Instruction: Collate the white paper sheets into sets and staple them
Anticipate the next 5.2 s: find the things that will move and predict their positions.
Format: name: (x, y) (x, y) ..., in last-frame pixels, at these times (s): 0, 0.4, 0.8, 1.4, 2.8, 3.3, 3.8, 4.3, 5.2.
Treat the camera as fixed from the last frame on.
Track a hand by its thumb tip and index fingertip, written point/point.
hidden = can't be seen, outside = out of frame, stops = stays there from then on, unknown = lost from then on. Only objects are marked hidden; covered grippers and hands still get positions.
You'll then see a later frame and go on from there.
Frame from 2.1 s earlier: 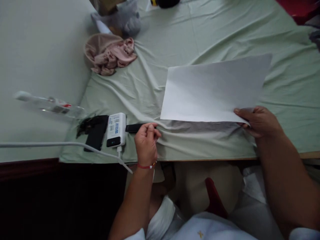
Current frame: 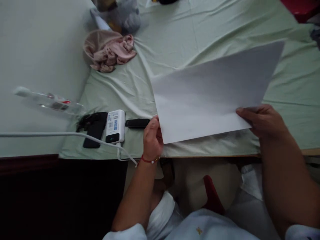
stack of white paper sheets: (211, 98) (204, 107) (215, 95) (218, 93) (219, 95) (220, 95) (220, 95) (229, 69) (217, 79)
left hand: (159, 115)/(165, 118) (174, 114)/(168, 122) (176, 111)/(169, 123) (173, 108)/(170, 121) (176, 110)/(170, 121) (175, 110)/(170, 120) (173, 108)/(171, 118) (175, 114)/(165, 114) (169, 104)/(162, 99)
right hand: (231, 111)/(240, 113) (235, 107)/(238, 106) (243, 103)/(247, 101) (240, 101)/(246, 101) (243, 100)/(252, 105) (243, 100)/(253, 104) (244, 101)/(251, 102) (250, 104)/(263, 99) (250, 106)/(266, 101)

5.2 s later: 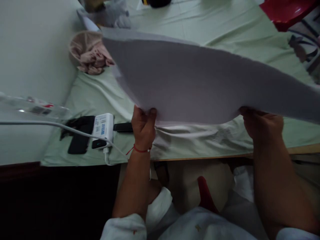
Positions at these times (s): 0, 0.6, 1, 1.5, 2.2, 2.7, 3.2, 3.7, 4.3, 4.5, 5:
stack of white paper sheets: (202, 83) (205, 98) (211, 113) (212, 114) (203, 91) (202, 112) (205, 89) (211, 83) (207, 86) (209, 83) (202, 83)
left hand: (156, 108)/(150, 103) (165, 116)/(156, 108) (163, 115)/(163, 114) (171, 123)/(173, 118) (166, 119)/(161, 111) (171, 122)/(165, 120) (169, 116)/(166, 110) (181, 121)/(171, 125) (183, 129)/(170, 126) (182, 126)/(169, 126) (184, 126)/(168, 127)
right hand: (235, 108)/(250, 104) (227, 112)/(239, 105) (220, 116)/(232, 110) unknown

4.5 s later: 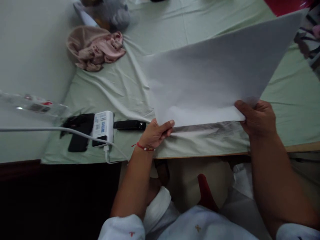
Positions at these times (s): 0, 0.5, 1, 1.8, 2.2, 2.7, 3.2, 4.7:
stack of white paper sheets: (211, 80) (204, 80) (207, 86) (207, 77) (189, 94) (182, 99) (182, 100) (197, 104)
left hand: (183, 124)/(170, 124) (185, 124)/(169, 124) (171, 115)/(166, 120) (145, 112)/(139, 122) (120, 120)/(121, 120) (128, 123)/(131, 116) (131, 124)/(135, 115) (170, 116)/(165, 131)
right hand: (230, 101)/(240, 106) (227, 109)/(235, 106) (219, 110)/(231, 110) (214, 104)/(230, 107) (198, 113)/(211, 116) (191, 114)/(203, 119) (192, 116)/(203, 118) (222, 112)/(227, 116)

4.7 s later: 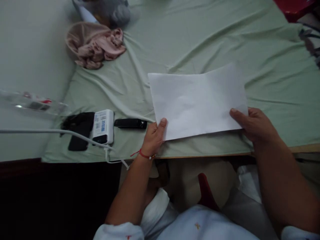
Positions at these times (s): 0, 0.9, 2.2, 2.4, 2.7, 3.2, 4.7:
stack of white paper sheets: (199, 103) (209, 95) (207, 91) (209, 78) (207, 75) (210, 98) (213, 85)
left hand: (171, 116)/(165, 130) (174, 116)/(164, 125) (163, 108)/(164, 115) (166, 107)/(160, 110) (164, 106)/(161, 105) (170, 110)/(161, 106) (187, 124)/(174, 119)
right hand: (225, 111)/(229, 116) (233, 103)/(238, 102) (231, 103)/(240, 103) (233, 104)/(242, 101) (231, 107)/(246, 100) (225, 108)/(240, 100) (235, 98)/(242, 103)

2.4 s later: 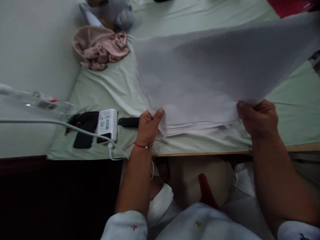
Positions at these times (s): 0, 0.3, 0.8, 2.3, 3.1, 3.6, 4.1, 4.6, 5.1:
stack of white paper sheets: (210, 79) (208, 76) (210, 98) (213, 85) (196, 90) (193, 90) (185, 90) (185, 90) (200, 95)
left hand: (168, 107)/(163, 109) (167, 105)/(163, 104) (172, 110)/(163, 106) (188, 122)/(175, 118) (180, 124)/(166, 120) (174, 126)/(162, 113) (172, 124)/(158, 115) (174, 123)/(161, 116) (180, 121)/(167, 123)
right hand: (232, 104)/(242, 102) (231, 107)/(245, 101) (225, 108)/(239, 100) (234, 98)/(241, 104) (218, 114)/(225, 116) (216, 121)/(232, 125) (219, 116)/(226, 116) (223, 111)/(229, 116) (219, 111)/(227, 111)

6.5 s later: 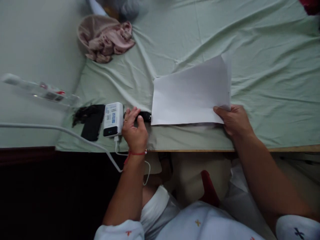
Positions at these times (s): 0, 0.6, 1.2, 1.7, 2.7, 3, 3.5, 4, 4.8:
stack of white paper sheets: (193, 96) (192, 93) (203, 88) (206, 95) (203, 96) (209, 88) (214, 84) (212, 86) (212, 87)
left hand: (138, 118)/(141, 109) (144, 117)/(144, 110) (183, 132)/(187, 122) (146, 196)/(149, 190) unknown
right hand: (209, 105)/(216, 110) (207, 106)/(213, 110) (216, 102)/(227, 113) (222, 107)/(233, 114) (216, 108)/(222, 116) (220, 105)/(223, 111) (223, 104)/(225, 109) (221, 105)/(224, 111) (219, 103)/(226, 111)

